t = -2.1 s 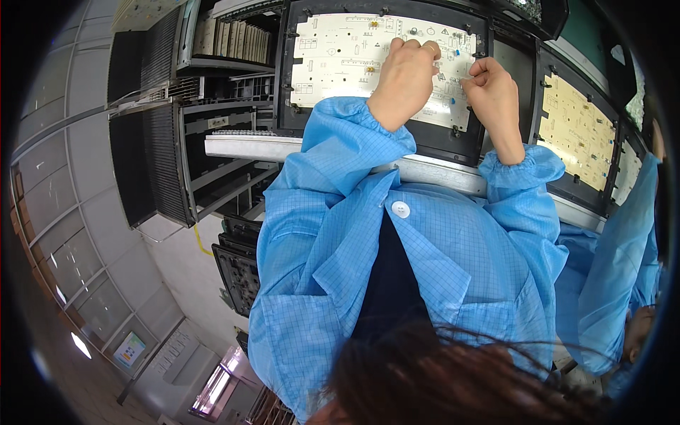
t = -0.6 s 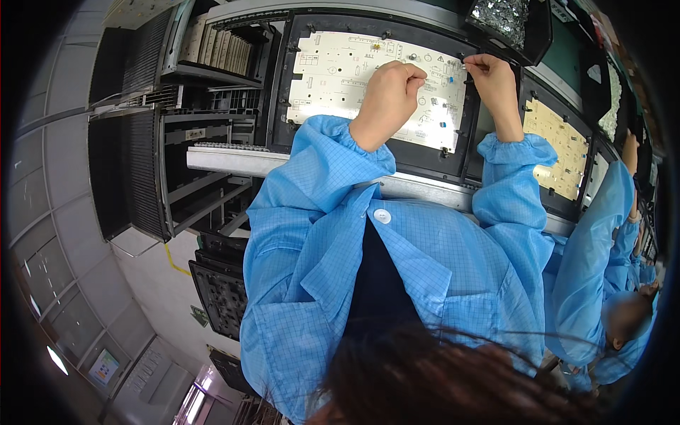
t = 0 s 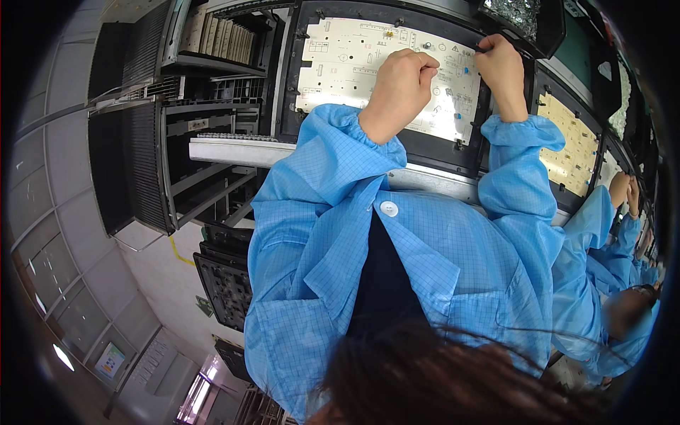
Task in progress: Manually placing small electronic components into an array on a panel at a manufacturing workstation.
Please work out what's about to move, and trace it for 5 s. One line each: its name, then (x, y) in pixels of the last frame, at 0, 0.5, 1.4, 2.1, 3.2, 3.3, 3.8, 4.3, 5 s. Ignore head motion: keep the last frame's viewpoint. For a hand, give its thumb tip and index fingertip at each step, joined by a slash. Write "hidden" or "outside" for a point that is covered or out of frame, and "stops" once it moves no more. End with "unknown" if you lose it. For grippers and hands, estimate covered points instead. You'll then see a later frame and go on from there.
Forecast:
black carrier tray with white circuit board: (389, 80) (389, 80) (389, 80) (389, 80) (389, 80) (401, 78) (405, 84) (406, 82) (398, 81)
small white connector: hidden hidden hidden hidden hidden hidden hidden (604, 82) (524, 71)
left hand: (432, 69)/(434, 65) (419, 60)/(424, 57) (454, 94)/(454, 89) (435, 106)/(436, 99) (297, 48)/(290, 42) (298, 64)/(291, 58) (296, 70)/(300, 60) (290, 73)/(295, 61) (292, 81)/(300, 69)
right hand: (479, 52)/(483, 44) (455, 87)/(459, 81) (507, 93)/(505, 86) (478, 101)/(478, 93) (563, 139)/(562, 133) (575, 139)/(575, 132) (606, 99)/(610, 98) (608, 79)/(609, 77) (551, 86)/(541, 74)

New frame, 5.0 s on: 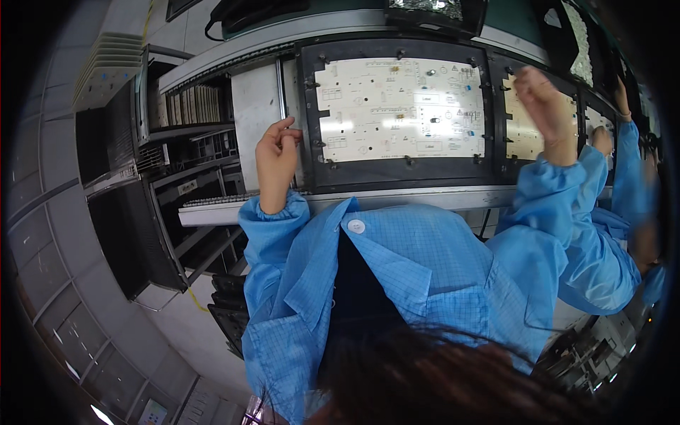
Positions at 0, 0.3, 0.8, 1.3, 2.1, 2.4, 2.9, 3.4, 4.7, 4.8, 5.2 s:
small white connector: (503, 66) (446, 90) (426, 82) (435, 82) (437, 81) (463, 116) (462, 130) (457, 128) hidden hidden hidden
left hand: (288, 133)/(292, 119) (295, 138)/(298, 127) (296, 147)/(299, 136) (299, 147)/(300, 137) (297, 146)/(298, 138) (296, 147)/(299, 137) (301, 158)/(313, 134) (302, 159)/(316, 135) (296, 155)/(302, 126) (296, 154)/(302, 125) (291, 147)/(300, 126)
right hand: (534, 77)/(522, 68) (445, 90)/(441, 82) (432, 85)/(428, 77) (438, 86)/(438, 78) (448, 89)/(443, 79) (470, 118)/(462, 110) (466, 130)/(460, 122) (459, 131)/(459, 120) (452, 121)/(452, 115) (454, 108)/(446, 95) outside

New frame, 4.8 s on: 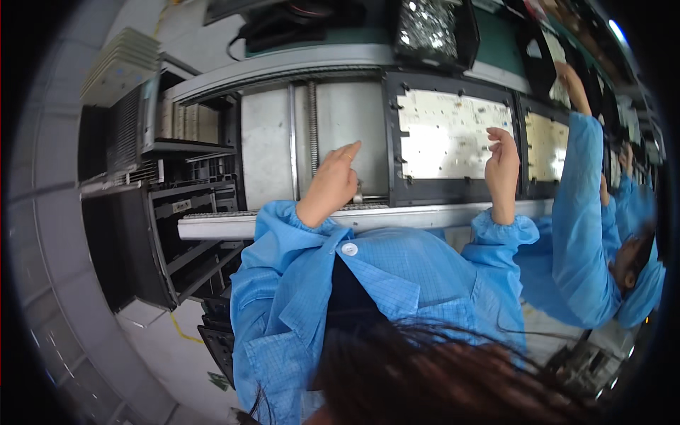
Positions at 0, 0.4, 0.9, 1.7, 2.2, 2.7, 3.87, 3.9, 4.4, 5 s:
black carrier tray: hidden hidden hidden (265, 374) (269, 362) (272, 373) (353, 137) (353, 136) (437, 148) (437, 148)
left hand: (348, 171)/(358, 141) (340, 164)/(349, 144) (369, 176)/(381, 155) (399, 170)/(399, 153) (278, 392)/(282, 400) (281, 412)/(291, 403) (238, 157)/(234, 166) (239, 155)/(236, 166) (282, 157)/(267, 164) (137, 34)/(128, 24)
right hand: (495, 138)/(489, 127) (478, 23)/(475, 20) (506, 61)/(506, 61) outside (284, 272)/(272, 272) (266, 335)/(250, 323) (433, 158)/(437, 137) (434, 158)/(437, 138) (477, 149)/(479, 122) (519, 135)/(516, 117)

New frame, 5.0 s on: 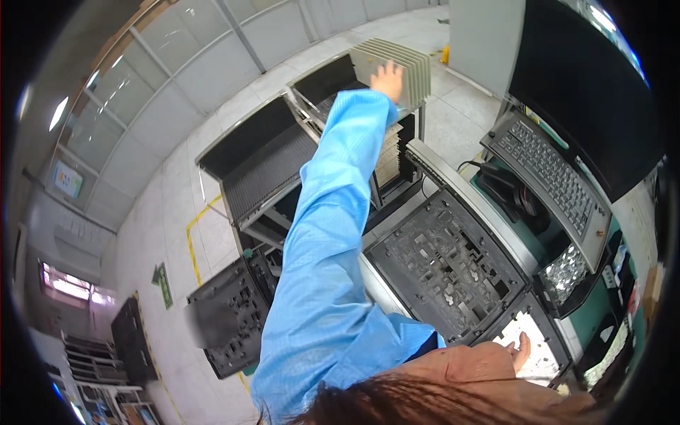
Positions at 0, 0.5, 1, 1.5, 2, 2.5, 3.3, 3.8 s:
white circuit board panel: (380, 79) (412, 91) (452, 166) (490, 286) (468, 289) (464, 294) stops
left hand: (397, 84)/(398, 71) (404, 67)/(405, 65) (504, 248)/(522, 230) (473, 224)/(483, 211) (465, 237)/(479, 228) (459, 247)/(477, 242) (430, 319)/(438, 310) (436, 312)/(442, 311)
right hand: (516, 344)/(526, 331) (511, 347)/(516, 336) (489, 282)/(510, 250) (528, 325)/(541, 307) (517, 320)/(535, 299) (524, 321)/(538, 303) (515, 326)/(520, 321) (490, 351)/(495, 345)

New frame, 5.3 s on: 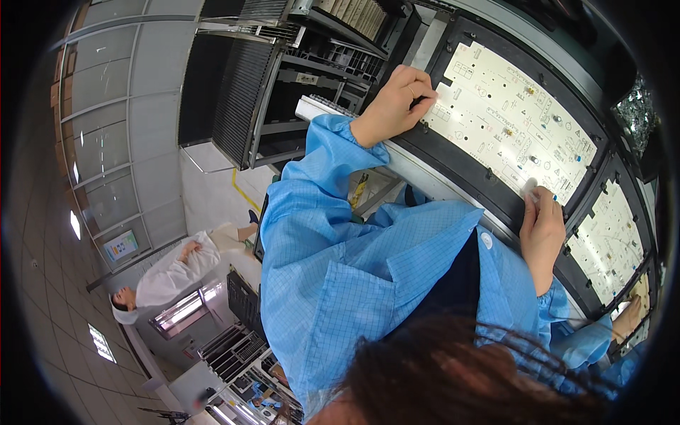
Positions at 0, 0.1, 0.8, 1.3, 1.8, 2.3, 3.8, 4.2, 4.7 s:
left hand: (433, 107)/(433, 96) (433, 108)/(436, 99) (454, 56)/(464, 50) (426, 47)/(431, 38) (450, 70)/(434, 49) (449, 77)/(434, 50) (435, 87)/(428, 73) (432, 81)/(427, 71) (479, 123)/(481, 107)
right hand: (533, 198)/(539, 189) (533, 201)/(539, 192) (479, 41)/(476, 27) (478, 43)/(482, 41) (553, 72)/(565, 71) (557, 95)/(552, 84) (617, 82)/(625, 82) unknown

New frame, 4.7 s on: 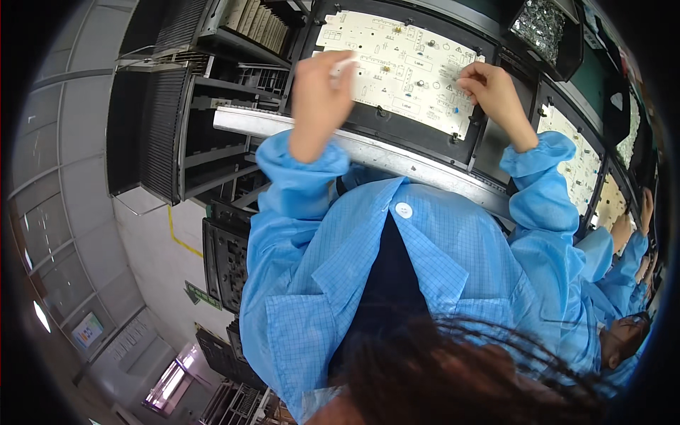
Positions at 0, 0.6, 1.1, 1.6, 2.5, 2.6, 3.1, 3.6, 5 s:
left hand: (351, 67)/(349, 55) (435, 85)/(437, 83) (458, 50)/(458, 52) (460, 53)/(459, 54) (433, 76)/(433, 76) (436, 77)/(438, 77) (427, 64)/(434, 60) (427, 76)/(429, 72) (458, 50)/(460, 47)
right hand: (465, 80)/(463, 78) (498, 106)/(494, 94) (507, 118)/(504, 109) (513, 125)/(512, 119) (497, 103)/(489, 99) (490, 101)/(486, 99) (483, 100)/(481, 99) (504, 69)/(503, 65) (474, 86)/(477, 83)

